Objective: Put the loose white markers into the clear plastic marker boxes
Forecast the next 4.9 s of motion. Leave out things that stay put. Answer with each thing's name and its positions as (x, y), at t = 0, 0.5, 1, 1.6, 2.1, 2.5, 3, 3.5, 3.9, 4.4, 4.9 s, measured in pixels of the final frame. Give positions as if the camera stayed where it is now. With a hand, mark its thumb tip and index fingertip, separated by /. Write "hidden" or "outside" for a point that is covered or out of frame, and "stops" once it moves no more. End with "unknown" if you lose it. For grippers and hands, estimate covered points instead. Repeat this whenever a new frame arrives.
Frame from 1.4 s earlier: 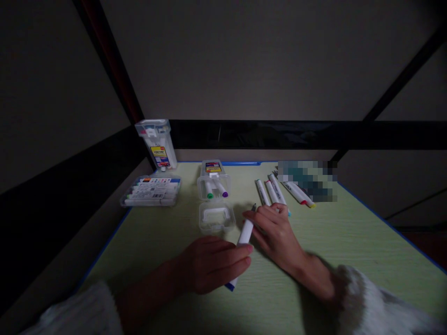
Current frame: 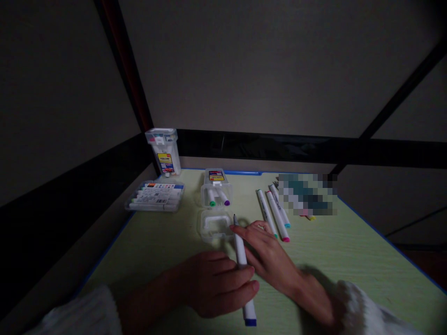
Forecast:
white marker with dark blue end: (243, 267) (243, 269) (241, 266) (237, 255) (232, 241) (229, 233) (227, 228) (224, 223) (224, 219) stops
left hand: (247, 295)/(255, 288) (243, 295)/(253, 288) (243, 290)/(253, 283) (236, 279)/(248, 270) (231, 261)/(242, 250) (231, 255)/(239, 245) (228, 245)/(235, 237) (225, 239)/(232, 233) (223, 237)/(232, 229) stops
right hand: (241, 246)/(227, 231) (241, 249)/(225, 230) (241, 250)/(223, 233) (242, 252)/(228, 225) (242, 249)/(229, 226) (241, 249)/(230, 226) (241, 250)/(230, 227) (241, 252)/(229, 243) (239, 259)/(224, 249) (238, 257)/(228, 252) (238, 257)/(228, 248)

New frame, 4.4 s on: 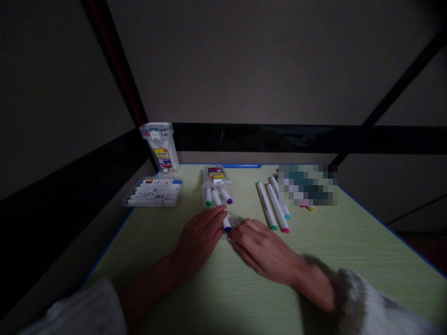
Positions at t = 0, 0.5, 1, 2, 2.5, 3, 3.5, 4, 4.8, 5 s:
white marker with dark blue end: (220, 207) (219, 206) (220, 204) (219, 200) (219, 198) (218, 196) stops
left hand: (219, 226)/(230, 215) (219, 228)/(228, 217) (219, 227)/(227, 215) (220, 224)/(227, 207) stops

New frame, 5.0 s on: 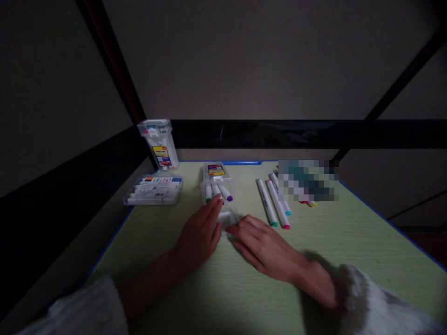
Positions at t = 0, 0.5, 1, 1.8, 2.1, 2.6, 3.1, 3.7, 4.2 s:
left hand: (218, 223)/(227, 202) (219, 222)/(226, 202) (218, 223)/(227, 203) (219, 223)/(228, 209) (221, 229)/(229, 228) (225, 235)/(230, 239) (225, 235)/(232, 234) (222, 235)/(229, 236) (220, 235)/(227, 237)
right hand: (236, 243)/(224, 234) (236, 243)/(224, 234) (235, 243)/(224, 234) (235, 244)/(224, 234) (235, 243)/(225, 235) (237, 242)/(236, 247) (244, 230)/(243, 236) (271, 206)/(270, 206) (278, 209)/(280, 203)

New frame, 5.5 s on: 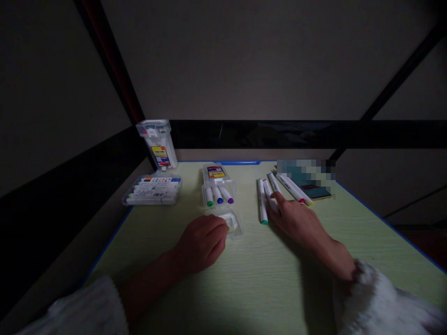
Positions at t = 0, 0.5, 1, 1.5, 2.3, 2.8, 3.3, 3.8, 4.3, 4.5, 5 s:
white marker with pink ends: (272, 199) (272, 199) (273, 199) (271, 193) (269, 181) (254, 177) (243, 201) (240, 212) (239, 214) (240, 218) (241, 221)
left hand: (223, 233)/(230, 235) (224, 234)/(230, 235) (224, 234)/(230, 236) (224, 233)/(230, 235) (224, 234)/(230, 235) (221, 230)/(229, 219) (218, 223)/(207, 195) (219, 224)/(221, 213) (221, 224)/(222, 215) (225, 227)/(223, 219) (229, 231)/(224, 225)
right hand: (272, 209)/(273, 198) (274, 210)/(273, 199) (274, 210)/(273, 196) (271, 207)/(271, 194) (270, 198)/(270, 186) (271, 199)/(266, 192) (266, 209)/(259, 206) (261, 214)/(254, 213) (258, 217)/(255, 215) (257, 221)/(256, 217) (254, 225)/(259, 222)

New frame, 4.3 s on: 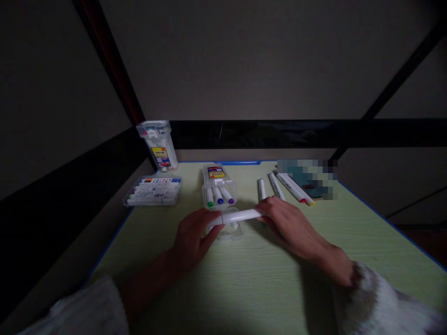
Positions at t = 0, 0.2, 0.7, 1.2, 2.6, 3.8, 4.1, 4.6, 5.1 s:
white marker with pink ends: (237, 217) (237, 221) (237, 224) (238, 227) (237, 228) (241, 224) (241, 223) (240, 220) (240, 219)
left hand: (221, 226)/(222, 217) (224, 228)/(222, 221) (228, 232)/(224, 226) (230, 233)/(226, 228) (232, 236)/(226, 231) (230, 230)/(220, 226) (228, 229)/(222, 220) (223, 226)/(219, 216) (219, 223)/(220, 213)
right hand: (258, 218)/(254, 216) (256, 222)/(256, 218) (254, 227)/(258, 223) (253, 227)/(258, 225) (253, 231)/(252, 226) (256, 228)/(253, 221) (258, 229)/(254, 222) (260, 226)/(261, 221) (268, 226)/(257, 220)

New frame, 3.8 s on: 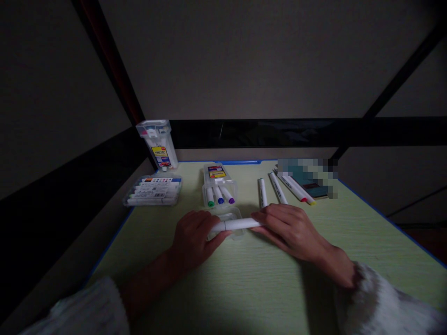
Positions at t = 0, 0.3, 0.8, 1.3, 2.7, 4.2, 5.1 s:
white marker with pink ends: (240, 223) (240, 223) (240, 220) (240, 219) (243, 215) (241, 213) (239, 220)
left hand: (230, 230)/(220, 226) (227, 229)/(222, 220) (223, 225)/(219, 216) (219, 223)/(220, 213) (215, 221)/(223, 201) (221, 227)/(234, 209) (225, 233)/(240, 214)
right hand: (255, 228)/(253, 221) (258, 229)/(253, 222) (260, 226)/(261, 221) (268, 226)/(257, 220) (270, 227)/(262, 222) (259, 231)/(254, 224) (256, 246)/(241, 231)

